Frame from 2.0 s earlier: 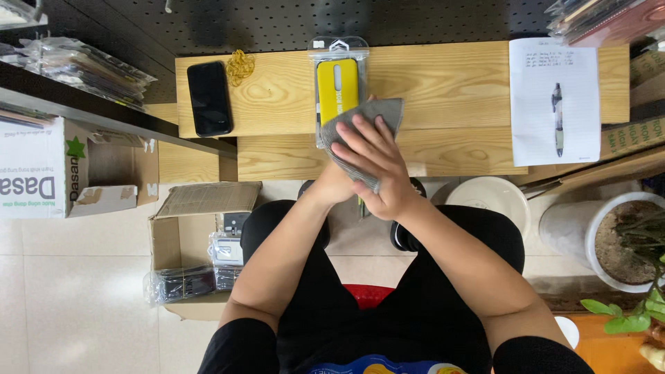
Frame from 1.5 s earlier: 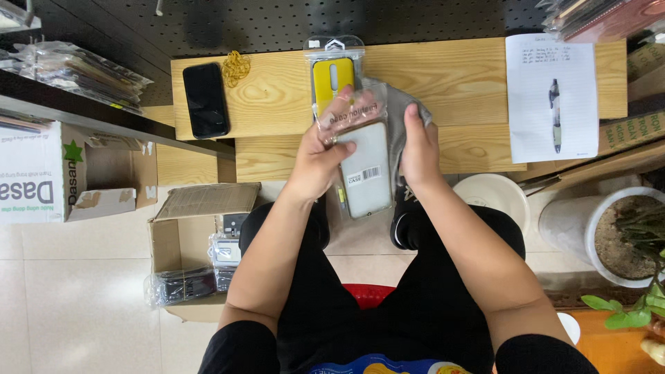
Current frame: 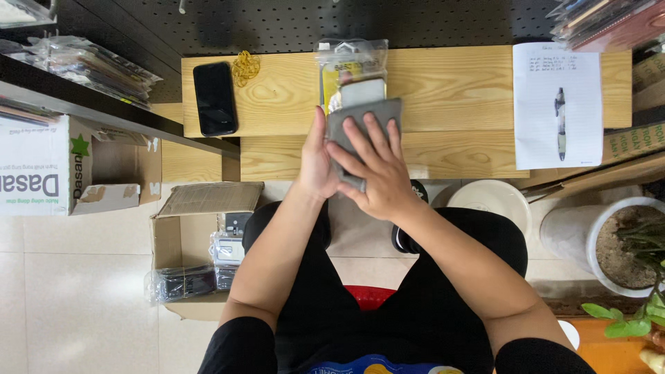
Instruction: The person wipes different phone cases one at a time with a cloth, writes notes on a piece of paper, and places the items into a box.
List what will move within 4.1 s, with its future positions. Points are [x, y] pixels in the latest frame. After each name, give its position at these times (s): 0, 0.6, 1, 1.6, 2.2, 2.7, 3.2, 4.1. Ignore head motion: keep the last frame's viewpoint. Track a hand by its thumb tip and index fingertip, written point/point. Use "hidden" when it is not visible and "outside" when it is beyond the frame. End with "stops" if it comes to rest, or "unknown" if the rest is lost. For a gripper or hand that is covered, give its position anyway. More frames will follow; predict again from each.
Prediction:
gray cloth: [364, 130] [426, 105] [434, 93] [348, 158] [409, 106] [466, 103] [457, 102] [463, 105]
green phone case in plastic bag: [355, 88] [401, 181] [395, 174] [337, 91] [385, 187] [351, 124] [344, 101] [349, 111]
left hand: [316, 109]/[366, 104] [411, 176]/[419, 133] [386, 155]/[384, 126] [305, 100]/[315, 85] [403, 167]/[407, 121] [348, 130]/[349, 97] [338, 102]/[320, 76] [345, 106]/[322, 102]
right hand: [336, 193]/[326, 151] [454, 99]/[428, 105] [461, 85]/[434, 91] [324, 210]/[314, 173] [395, 139]/[398, 91] [513, 82]/[483, 77] [486, 92]/[487, 98] [369, 124]/[384, 110]

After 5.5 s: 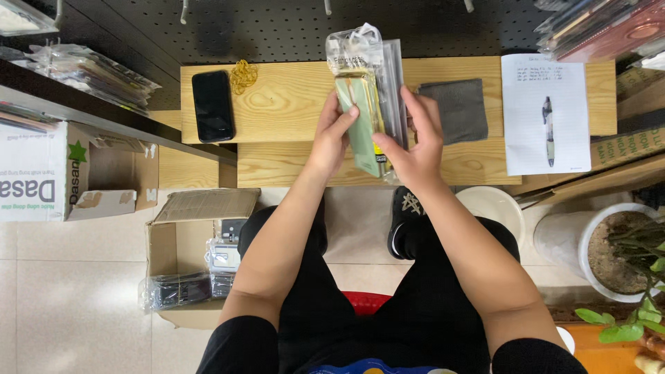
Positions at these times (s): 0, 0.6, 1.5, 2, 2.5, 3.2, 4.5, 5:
green phone case in plastic bag: [359, 119] [356, 125] [354, 119] [364, 108] [366, 114] [385, 114] [380, 123] [383, 123]
stack of packaged cases with yellow case: [387, 104] [383, 110] [382, 94] [360, 78] [359, 89] [369, 85] [382, 79] [394, 71]
left hand: [359, 112]/[350, 84] [354, 118]/[363, 92] [355, 113]/[347, 84] [361, 121]/[331, 72] [372, 130]/[339, 82] [288, 91]/[266, 70] [221, 76]/[245, 73] [248, 72]/[272, 76]
right hand: [375, 137]/[408, 93] [369, 158]/[390, 114] [370, 150]/[375, 117] [377, 121]/[408, 78] [362, 130]/[388, 92] [377, 125]/[396, 91] [372, 134]/[396, 88] [378, 133]/[386, 96]

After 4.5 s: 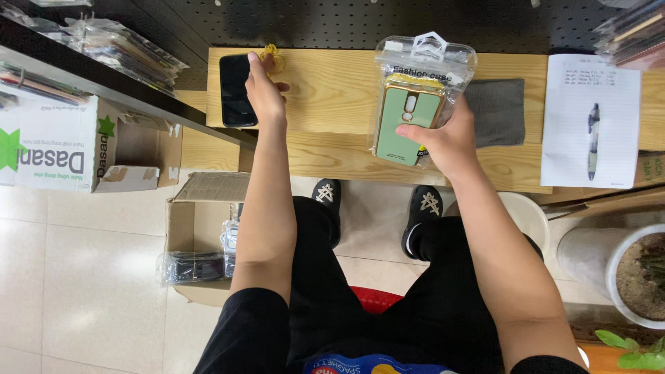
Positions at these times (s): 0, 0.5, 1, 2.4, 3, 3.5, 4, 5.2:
green phone case in plastic bag: [408, 122] [413, 122] [431, 131] [392, 106] [391, 102] [381, 91] [401, 103] [378, 102]
stack of packaged cases with yellow case: [426, 81] [431, 76] [398, 119] [399, 87] [378, 63] [358, 65] [404, 75] [406, 92]
yellow rubber band: [270, 62] [276, 61] hidden [396, 122] [396, 100] [382, 89] hidden [382, 97]
left hand: [248, 61]/[272, 59] [276, 58]/[300, 64] [354, 102]/[366, 114] [412, 134]/[379, 152] [384, 100]/[376, 88] [376, 98]/[355, 75] [394, 117]/[366, 62] [373, 99]/[374, 73]
right hand: [400, 132]/[430, 85] [406, 132]/[418, 92] [429, 143]/[420, 120] [400, 130]/[415, 112] [400, 135]/[453, 67] [411, 112]/[420, 89] [395, 118]/[420, 87] [390, 121]/[423, 84]

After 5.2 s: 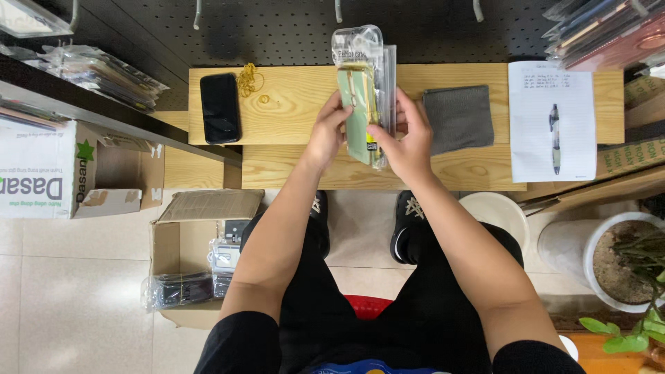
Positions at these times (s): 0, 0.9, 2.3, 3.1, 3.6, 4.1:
green phone case in plastic bag: [357, 112] [354, 110] [343, 112] stops
lined notebook: [552, 121] [552, 121] [423, 155] [397, 178] [416, 184] [422, 189]
ballpoint pen: [555, 138] [554, 127] [455, 249] [425, 148] [444, 161] [473, 163]
yellow rubber band: [361, 107] hidden hidden [338, 106] stops
left hand: [353, 110]/[352, 85] [348, 104]/[328, 91] [386, 193]/[393, 159] [387, 194]/[394, 172] [398, 198]/[406, 174] [407, 202]/[417, 181]
right hand: [370, 129]/[398, 94] [544, 157]/[551, 136] [441, 224]/[454, 217] [465, 117]/[429, 171] [483, 129]/[441, 166] [459, 147]/[450, 154]

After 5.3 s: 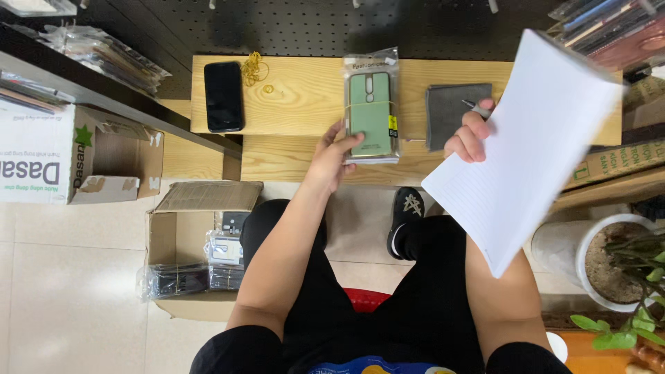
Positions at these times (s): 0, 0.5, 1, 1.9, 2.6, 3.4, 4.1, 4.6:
green phone case in plastic bag: [370, 112] [398, 150] [393, 135] [397, 140] [363, 110] [352, 106] [348, 100] [348, 100]
lined notebook: [530, 151] [568, 157] [569, 186] [495, 267] [480, 152] [457, 119] [417, 125] [410, 159]
ballpoint pen: [480, 110] [484, 111] [485, 121] [477, 139] [532, 142] [550, 134] [509, 142] [457, 173]
yellow rubber band: [370, 103] [395, 156] [390, 139] [392, 144] [360, 103] [354, 101] [351, 98] [349, 95]
left hand: [365, 140]/[347, 126] [385, 185]/[377, 127] [379, 172]/[368, 116] [388, 175]/[382, 123] [355, 136]/[332, 107] [376, 166]/[333, 115] [377, 149]/[382, 130] [392, 166]/[397, 151]
right hand: [515, 113]/[491, 102] [521, 97]/[487, 98] [525, 121]/[488, 114] [510, 151]/[466, 140] [508, 125]/[491, 101] [542, 101]/[527, 120] [495, 103]/[483, 119] [430, 160]/[405, 150]

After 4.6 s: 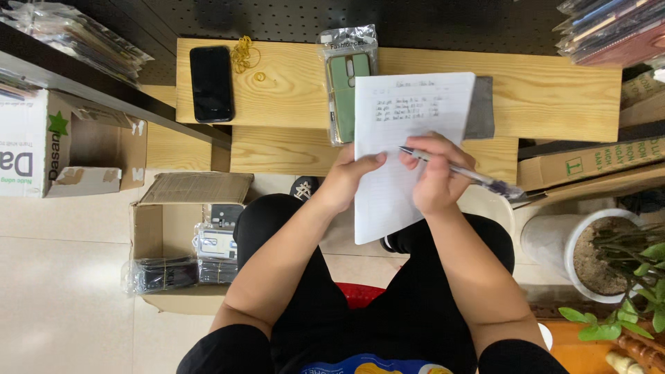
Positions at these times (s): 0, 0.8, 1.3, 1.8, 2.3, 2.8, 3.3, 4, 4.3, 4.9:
lined notebook: [410, 154] [418, 176] [418, 177] [416, 177] [416, 179] [414, 180] [412, 179] [412, 179] [413, 179] [406, 174]
ballpoint pen: [462, 171] [439, 186] [435, 185] [437, 184] [437, 185] [439, 185] [442, 183] [447, 182] [447, 182] [453, 185]
left hand: [392, 161]/[397, 145] [388, 179]/[399, 152] [382, 180]/[392, 156] [383, 180]/[394, 155] [382, 182]/[392, 157] [382, 180]/[394, 158] [382, 179]/[395, 155] [382, 181]/[395, 157] [381, 181]/[394, 157] [372, 189]/[384, 176]
right hand: [435, 157]/[407, 145] [404, 157]/[410, 174] [402, 153]/[408, 172] [404, 151]/[411, 174] [402, 152]/[412, 179] [403, 152]/[415, 178] [406, 149]/[417, 177] [412, 151]/[423, 177] [412, 150]/[422, 176] [409, 159]/[415, 162]

